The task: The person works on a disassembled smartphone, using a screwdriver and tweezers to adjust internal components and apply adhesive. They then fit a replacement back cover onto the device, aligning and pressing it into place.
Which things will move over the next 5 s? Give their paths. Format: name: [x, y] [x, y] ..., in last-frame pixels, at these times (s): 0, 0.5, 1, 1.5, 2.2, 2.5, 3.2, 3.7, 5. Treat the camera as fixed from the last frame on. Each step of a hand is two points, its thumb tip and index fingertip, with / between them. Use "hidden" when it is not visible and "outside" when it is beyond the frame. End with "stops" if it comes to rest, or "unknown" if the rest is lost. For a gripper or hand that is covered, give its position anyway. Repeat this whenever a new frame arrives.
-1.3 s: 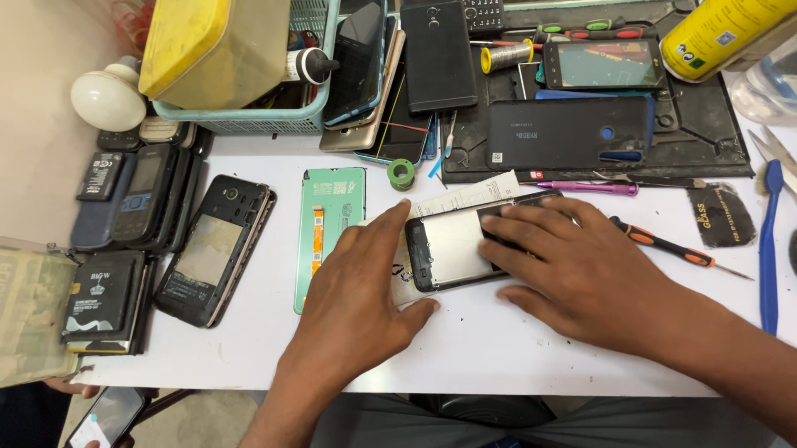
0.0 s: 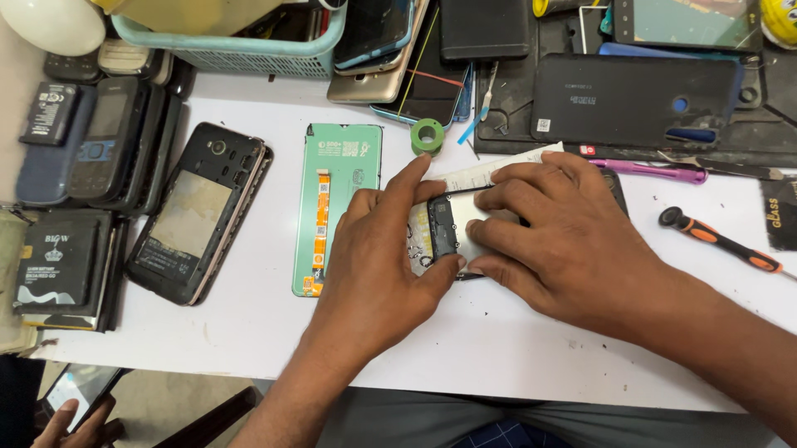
disassembled black smartphone with silver battery: [523, 223] [527, 224] [524, 228] [519, 229] [521, 230] [528, 225] [534, 234] [525, 228] [536, 228]
left hand: [451, 267]/[426, 157] [450, 288]/[427, 166] [456, 289]/[433, 169] [460, 285]/[440, 177] [469, 285]/[445, 187] [466, 283]/[439, 184] [484, 292]/[469, 191] [491, 286]/[477, 218] [493, 284]/[484, 216]
right hand: [477, 271]/[476, 236] [478, 272]/[475, 236] [502, 288]/[476, 233] [527, 280]/[487, 216] [546, 263]/[498, 205] [608, 207]/[568, 149] [585, 258]/[561, 230] [575, 268]/[570, 263] [527, 336]/[542, 321]

